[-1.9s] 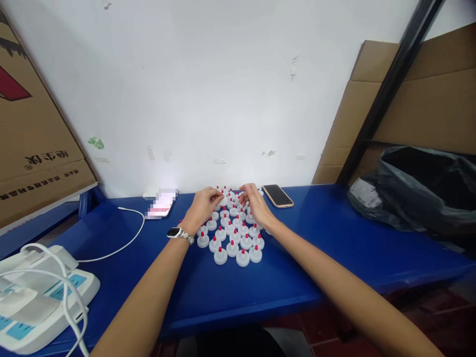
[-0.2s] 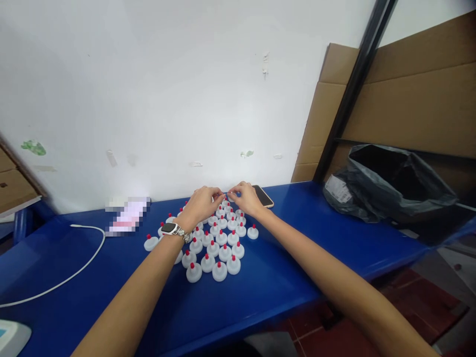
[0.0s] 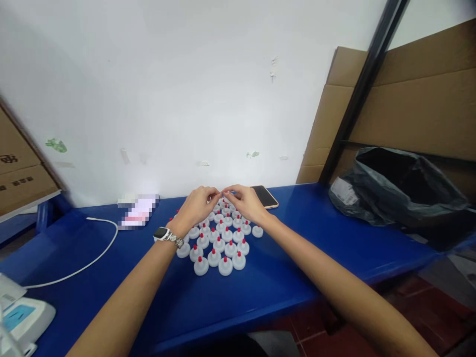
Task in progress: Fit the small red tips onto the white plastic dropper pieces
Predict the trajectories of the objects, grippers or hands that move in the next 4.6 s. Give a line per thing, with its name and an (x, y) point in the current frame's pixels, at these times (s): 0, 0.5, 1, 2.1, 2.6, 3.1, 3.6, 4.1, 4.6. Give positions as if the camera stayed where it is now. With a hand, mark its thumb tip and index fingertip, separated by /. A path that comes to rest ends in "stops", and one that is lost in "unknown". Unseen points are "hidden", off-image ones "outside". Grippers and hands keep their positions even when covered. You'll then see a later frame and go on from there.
left hand: (221, 194)/(220, 199) (206, 210)/(207, 210) (211, 196)/(212, 197) (220, 205)/(220, 206) (218, 202)/(217, 204) (207, 200)/(209, 204) (206, 203)/(206, 207) (210, 203)/(211, 208) (205, 263)/(188, 216)
right hand: (226, 194)/(221, 195) (210, 202)/(213, 205) (222, 190)/(220, 198) (222, 196)/(222, 198) (222, 190)/(218, 195) (230, 188)/(227, 193) (229, 189)/(224, 196) (229, 188)/(221, 198) (234, 270)/(237, 216)

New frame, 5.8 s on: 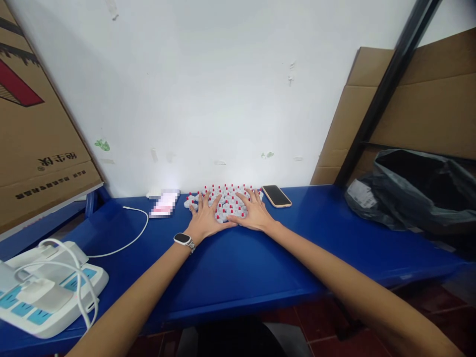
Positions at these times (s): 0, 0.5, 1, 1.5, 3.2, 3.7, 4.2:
white plastic dropper piece: hidden hidden hidden (217, 211) (216, 202) (220, 209) (226, 216)
left hand: (234, 224)/(220, 195) (232, 217)/(217, 193) (230, 220)/(218, 193) (224, 214)/(224, 206) (219, 194)/(218, 207) (225, 214)/(222, 207) (231, 220)/(228, 215)
right hand: (230, 220)/(236, 193) (229, 211)/(235, 190) (232, 216)/(238, 190) (234, 214)/(235, 207) (241, 191)/(243, 207) (231, 218)/(233, 220) (229, 210)/(229, 211)

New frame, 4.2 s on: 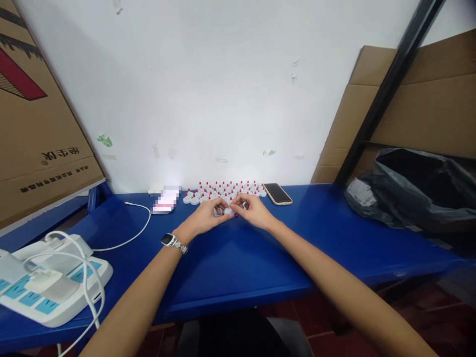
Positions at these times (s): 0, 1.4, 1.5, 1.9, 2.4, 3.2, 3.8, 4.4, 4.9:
white plastic dropper piece: (228, 211) (232, 220) stops
white plastic dropper piece: hidden (224, 205) (227, 203) (231, 201) (230, 199) (231, 202) (230, 200) (222, 207) (224, 215)
left hand: (233, 216)/(230, 211) (233, 209)/(234, 204) (234, 209)/(234, 199) (236, 209)/(235, 194) (234, 200)/(230, 206) (232, 196)/(229, 208) (236, 202)/(235, 203) (227, 212)/(225, 206) (229, 218)/(225, 214)
right hand: (231, 206)/(232, 207) (231, 202)/(239, 210) (232, 199)/(239, 209) (236, 192)/(238, 208) (234, 193)/(236, 209) (234, 193)/(238, 209) (236, 193)/(238, 209) (236, 211)/(240, 214) (242, 220)/(237, 217)

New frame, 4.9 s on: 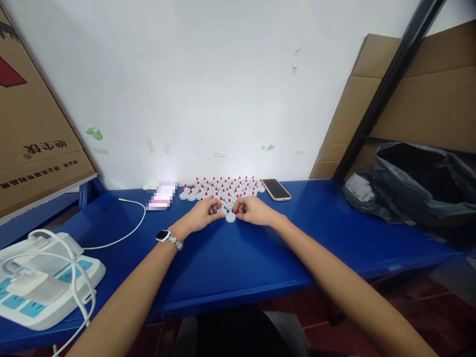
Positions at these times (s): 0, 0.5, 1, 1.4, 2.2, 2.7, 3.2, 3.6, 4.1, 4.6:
white plastic dropper piece: hidden hidden (224, 197) (226, 197) (214, 191) (216, 199) hidden hidden hidden hidden
left hand: (227, 214)/(223, 210) (223, 210)/(223, 206) (229, 205)/(226, 193) (230, 202)/(230, 192) (219, 193)/(218, 192) (221, 204)/(217, 199) (225, 201)/(224, 196) (223, 199)/(223, 196) (228, 191)/(228, 194) (227, 189)/(227, 203)
right hand: (240, 216)/(235, 214) (227, 200)/(231, 198) (228, 192)/(230, 194) (232, 192)/(236, 201) (235, 192)/(238, 203) (230, 199)/(229, 205) (231, 194)/(231, 197) (231, 201)/(231, 203) (231, 190)/(231, 199) (229, 189)/(236, 204)

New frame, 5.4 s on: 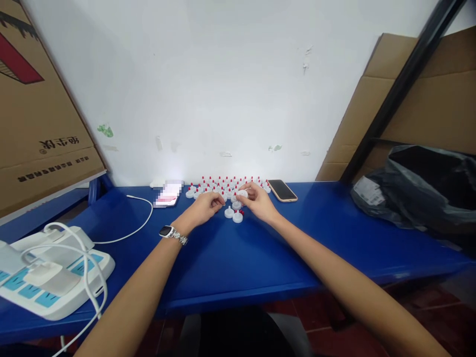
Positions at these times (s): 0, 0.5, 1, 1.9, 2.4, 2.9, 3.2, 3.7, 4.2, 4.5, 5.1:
white plastic dropper piece: (229, 212) (229, 212) (229, 212) (229, 212) (229, 212) (229, 212) (229, 212) (230, 212) (213, 220) (219, 219) (221, 221)
white plastic dropper piece: hidden hidden hidden (238, 199) hidden hidden hidden (248, 197) (249, 214) (246, 219) (241, 219)
left hand: (222, 206)/(225, 206) (218, 210)/(222, 212) (215, 200)/(219, 201) (235, 197)/(232, 202) (231, 190)/(229, 201) (220, 184)/(219, 197) (233, 200)/(236, 200) (234, 205)/(234, 205) (223, 212)/(217, 215) (225, 214)/(221, 217) (220, 199)/(218, 196)
right hand: (236, 196)/(240, 192) (233, 196)/(230, 196) (225, 199)/(227, 199) (234, 201)/(232, 193) (234, 193)/(234, 200) (244, 186)/(242, 191) (236, 194)/(238, 194) (242, 195)/(244, 196) (250, 213)/(250, 211) (248, 219)/(246, 217) (238, 198)/(242, 202)

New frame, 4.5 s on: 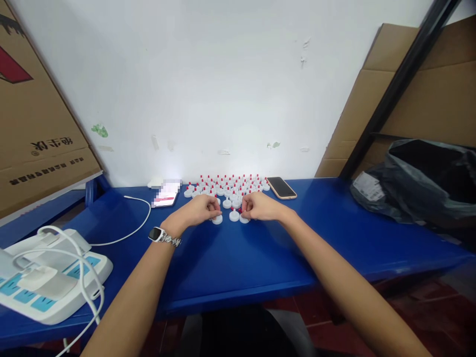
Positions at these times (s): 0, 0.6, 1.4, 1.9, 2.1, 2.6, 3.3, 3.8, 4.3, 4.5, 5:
white plastic dropper piece: hidden (216, 201) (233, 195) (239, 189) (238, 195) (236, 202) hidden hidden hidden hidden hidden
left hand: (223, 214)/(219, 216) (217, 198)/(216, 195) (232, 191)/(230, 197) (227, 197)/(226, 203) (227, 201)/(227, 203) (234, 212)/(233, 215) (210, 210)/(212, 209) (214, 210)/(216, 211) (222, 201)/(220, 205) (224, 201)/(223, 205) (231, 194)/(227, 201)
right hand: (246, 217)/(244, 216) (236, 197)/(240, 201) (233, 185)/(234, 193) (236, 190)/(237, 188) (234, 196)/(235, 191) (234, 196)/(235, 196) (218, 206)/(215, 209) (235, 192)/(234, 196) (244, 194)/(243, 194) (243, 195)/(244, 196) (230, 199)/(230, 196)

